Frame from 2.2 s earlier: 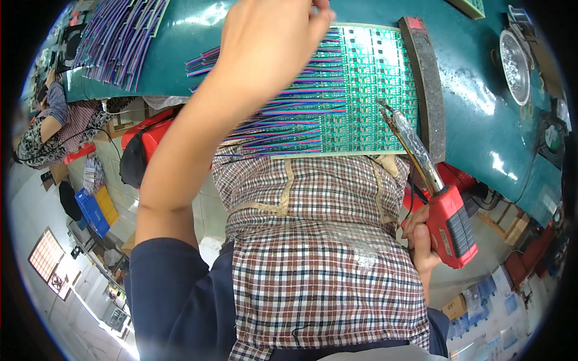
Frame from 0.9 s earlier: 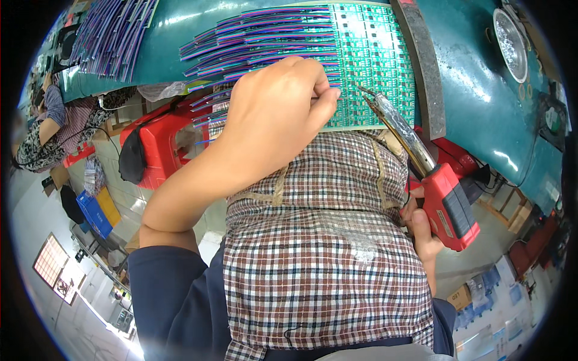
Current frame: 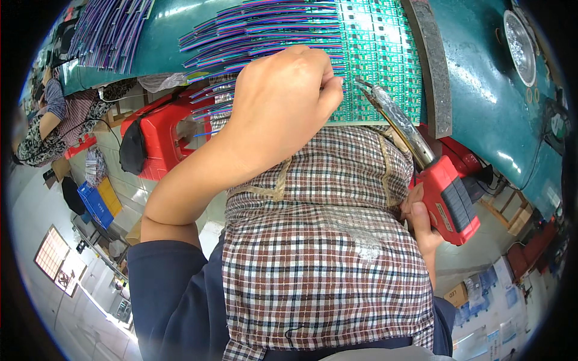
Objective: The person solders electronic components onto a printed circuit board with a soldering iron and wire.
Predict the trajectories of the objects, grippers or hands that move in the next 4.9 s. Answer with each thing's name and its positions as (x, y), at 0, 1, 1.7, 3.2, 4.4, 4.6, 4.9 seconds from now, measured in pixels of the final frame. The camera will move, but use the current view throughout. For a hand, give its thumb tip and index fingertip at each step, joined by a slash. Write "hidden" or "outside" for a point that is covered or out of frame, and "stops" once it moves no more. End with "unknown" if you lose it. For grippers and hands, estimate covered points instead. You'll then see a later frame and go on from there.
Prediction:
red soldering gun: (437, 176) (439, 185) (436, 189) (442, 189) (448, 190) (451, 193) (440, 195)
multicolored ribbon wire: hidden hidden (322, 95) hidden (302, 96) (302, 96) hidden
multicolored ribbon wire: hidden hidden hidden hidden hidden outside (316, 110)
left hand: (335, 80)/(316, 82) (331, 86)/(313, 86) (335, 91)/(317, 89) (332, 90)/(314, 88) outside (343, 11)/(327, 2) (331, 104)/(314, 104)
right hand: (407, 202)/(410, 197) (406, 212)/(409, 194) (405, 215)/(408, 203) (408, 217)/(410, 200) (416, 213)/(419, 194) (416, 220)/(418, 198) (406, 222)/(409, 200)

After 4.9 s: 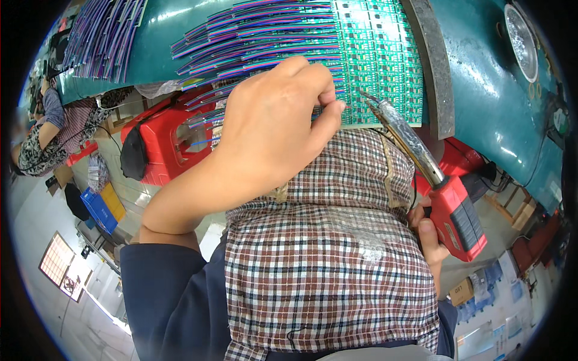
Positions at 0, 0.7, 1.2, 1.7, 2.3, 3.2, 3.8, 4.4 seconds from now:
red soldering gun: (446, 194) (436, 182) (443, 185) (438, 186) (447, 189) (437, 187) (437, 191) (446, 191)

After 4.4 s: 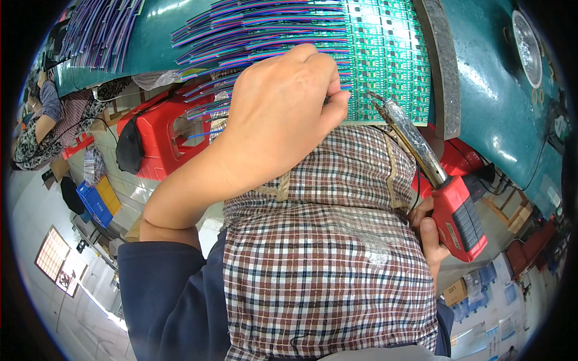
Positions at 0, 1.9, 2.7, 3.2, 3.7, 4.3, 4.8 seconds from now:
red soldering gun: (448, 194) hidden (443, 193) (439, 181) (443, 186) (438, 187) (443, 193)
multicolored ribbon wire: hidden outside (323, 105) (329, 99) hidden hidden hidden
left hand: (339, 95)/(321, 90) outside (338, 99)/(319, 100) (341, 93)/(322, 95) stops

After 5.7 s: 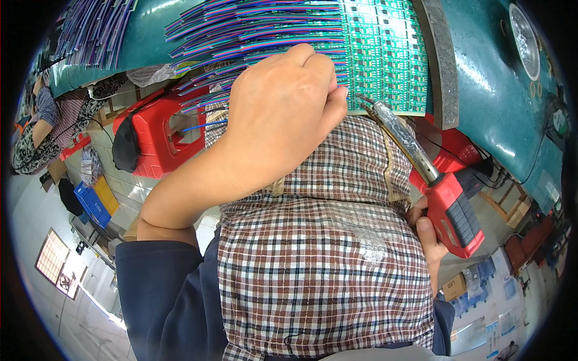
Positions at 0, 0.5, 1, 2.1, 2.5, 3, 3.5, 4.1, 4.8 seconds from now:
red soldering gun: (443, 191) (435, 188) (446, 190) (448, 191) (445, 193) (432, 185) (440, 186) (432, 184) (435, 189)
left hand: (336, 89)/(318, 88) (335, 90)/(318, 91) (334, 92)/(317, 93) (333, 8)/outside (334, 103)/(320, 99) (334, 97)/(316, 100) (337, 92)/(318, 97) (334, 95)/(319, 97) (333, 97)/(319, 98)

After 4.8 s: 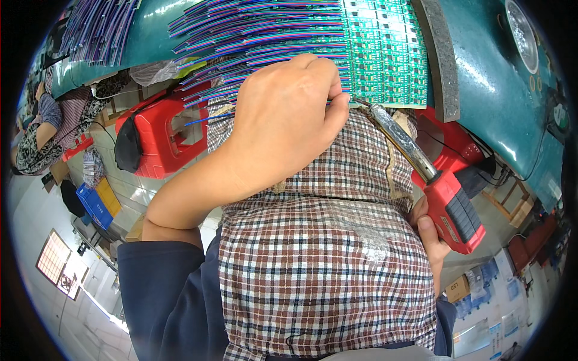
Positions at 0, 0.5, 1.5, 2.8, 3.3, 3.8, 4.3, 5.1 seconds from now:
red soldering gun: (441, 189) (442, 182) (445, 186) (446, 184) (499, 184) hidden (561, 160) (482, 152)
multicolored ribbon wire: (329, 102) hidden hidden hidden hidden hidden (305, 174) (305, 174)
multicolored ribbon wire: hidden hidden hidden hidden hidden hidden outside (342, 21)
left hand: (337, 95)/(323, 95) (341, 89)/(326, 89) (339, 90)/(325, 90) (339, 91)/(325, 92) (340, 94)/(325, 95) (323, 99)/(321, 95) outside (361, 17)/(336, 14)
right hand: (412, 219)/(416, 199) (417, 217)/(419, 197) (416, 218)/(420, 198) (416, 216)/(419, 197) (469, 209)/(465, 190) (562, 171)/(558, 153) (535, 174)/(538, 150) (447, 196)/(450, 168)

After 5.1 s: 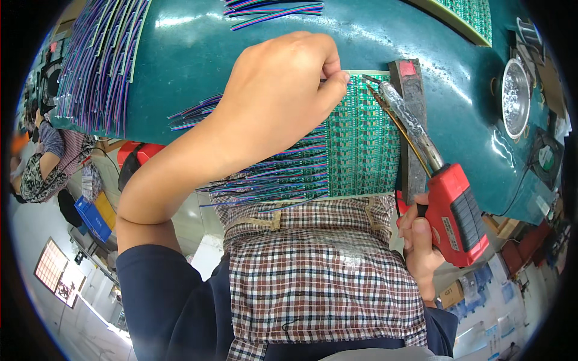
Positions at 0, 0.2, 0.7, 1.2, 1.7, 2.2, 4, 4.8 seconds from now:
red soldering gun: (444, 182) (439, 182) (438, 185) (439, 190) (441, 193) (438, 193) (448, 199) (433, 180)
multicolored ribbon wire: (324, 79) (326, 83) hidden hidden hidden hidden (334, 93) hidden
multicolored ribbon wire: hidden hidden hidden hidden hidden hidden (348, 62) (342, 79)
left hand: (341, 75)/(320, 73) (339, 79)/(319, 75) (335, 83)/(317, 79) (336, 86)/(318, 80) (333, 84)/(318, 79) (338, 86)/(320, 82) (336, 73)/(318, 60) (333, 81)/(314, 79)
right hand: (410, 220)/(416, 195) (404, 220)/(412, 201) (405, 222)/(408, 214) (404, 225)/(409, 218) (405, 228)/(410, 208) (404, 228)/(407, 220) (412, 230)/(412, 223) (400, 216)/(403, 206)

